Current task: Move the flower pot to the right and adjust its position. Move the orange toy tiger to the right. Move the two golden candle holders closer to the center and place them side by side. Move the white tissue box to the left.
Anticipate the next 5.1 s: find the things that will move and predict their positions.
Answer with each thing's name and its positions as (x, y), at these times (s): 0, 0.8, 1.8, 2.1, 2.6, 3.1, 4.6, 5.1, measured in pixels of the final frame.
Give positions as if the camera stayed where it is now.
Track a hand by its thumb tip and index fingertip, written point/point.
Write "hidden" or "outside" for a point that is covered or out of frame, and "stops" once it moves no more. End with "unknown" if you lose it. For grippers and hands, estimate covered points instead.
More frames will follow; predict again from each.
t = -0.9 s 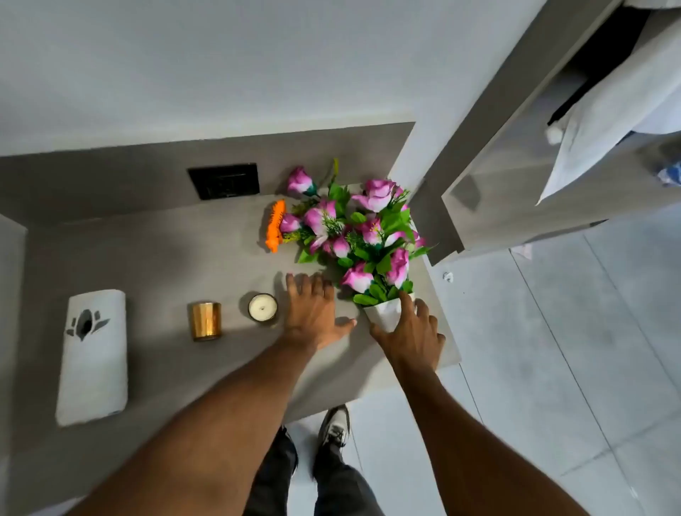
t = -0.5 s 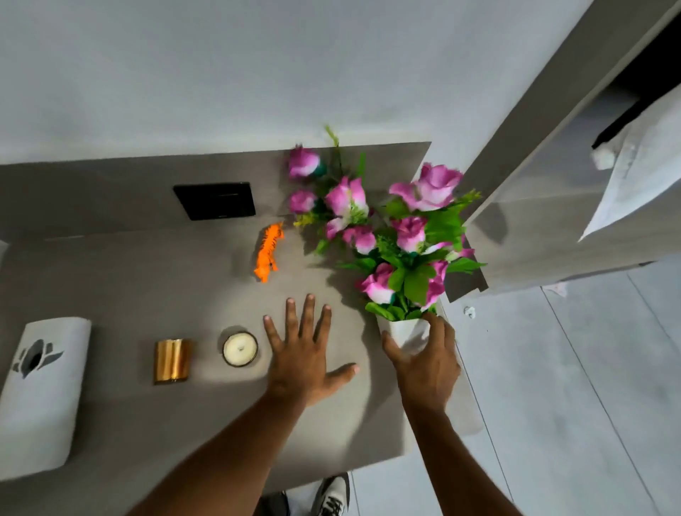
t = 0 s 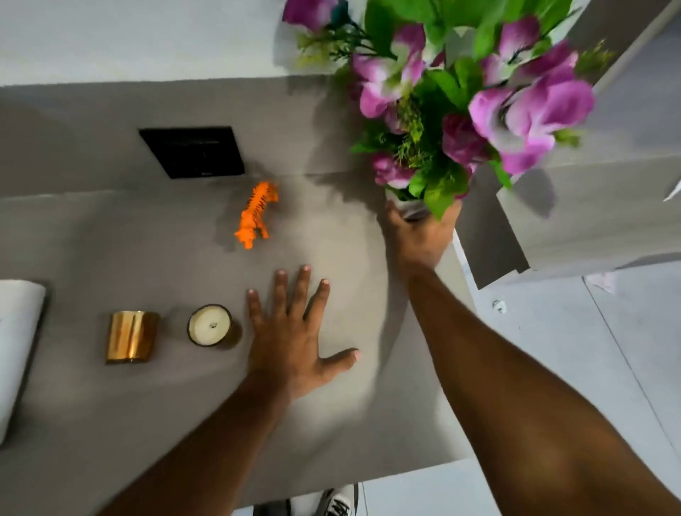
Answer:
white pot of pink flowers: (445, 122) (428, 143) stops
orange toy tiger: (255, 214) (255, 214) (330, 204) stops
golden candle holder: (131, 336) (131, 336) (131, 336) (131, 336) (137, 336) (149, 236) (159, 189) (159, 189)
golden candle holder: (212, 326) (212, 326) (212, 326) (212, 326) (216, 298) (255, 183) (245, 185) (245, 185)
white tissue box with lotus motif: (15, 346) (15, 346) (15, 346) (15, 346) (15, 346) (15, 346) outside (10, 250)
left hand: (355, 352)/(322, 284) (305, 393)/(292, 335) (305, 394)/(293, 334) (279, 397)/(274, 366) (166, 344)/(105, 329) (174, 244)/(147, 228) outside (160, 322)/(110, 303)
right hand: (387, 201)/(430, 184) (340, 261)/(346, 264) (322, 188)/(329, 186) (295, 247)/(297, 227) (196, 326)/(210, 283) (230, 191)/(262, 168) (126, 300)/(150, 247) (277, 309)/(286, 282)

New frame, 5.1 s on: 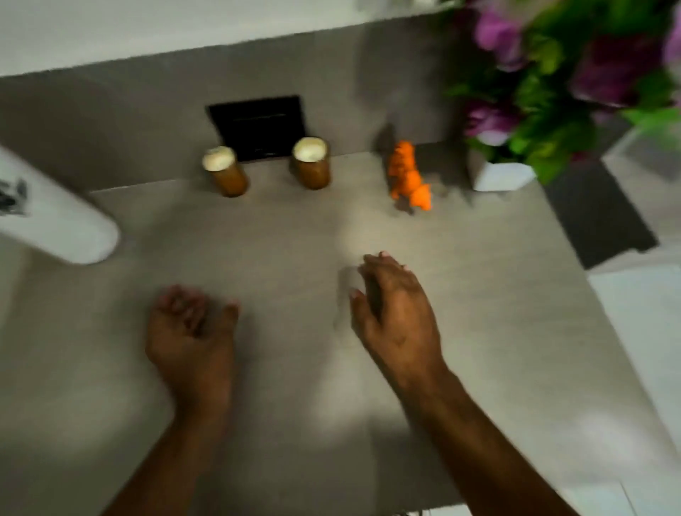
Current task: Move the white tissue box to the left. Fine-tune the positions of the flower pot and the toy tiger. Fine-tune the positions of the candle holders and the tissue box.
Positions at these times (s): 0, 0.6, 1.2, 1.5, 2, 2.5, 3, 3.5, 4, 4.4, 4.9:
white pot of pink flowers: (537, 101) (524, 114) (552, 103) (551, 110) (551, 110) (551, 110) (551, 110) (551, 110) hidden hidden hidden
orange toy tiger: (408, 176) (408, 176) (408, 176) (408, 176) (410, 169) (439, 161) (456, 169) stops
golden candle holder: (312, 163) (312, 163) (312, 163) (312, 163) (312, 163) (312, 163) (318, 160) (328, 147) (322, 151) stops
white tissue box with lotus motif: (48, 213) (48, 213) (48, 213) (48, 213) (48, 213) (48, 213) (48, 213) (48, 213) outside outside outside
left hand: (234, 308)/(188, 287) (486, 192)/(475, 181) (503, 183)/(494, 171) (444, 291)/(433, 252) (388, 278)/(364, 220) (386, 277)/(362, 221) (248, 198)/(200, 175) (244, 169)/(202, 157) (102, 220)/(2, 249) (82, 186)/outside (76, 179)/outside
right hand: (357, 295)/(365, 266) (522, 196)/(539, 201) (551, 189)/(544, 174) (544, 222)/(548, 189) (399, 173)/(418, 169) (430, 168)/(447, 162) (293, 183)/(334, 138) (302, 158)/(335, 135) (174, 265)/(194, 215) stops

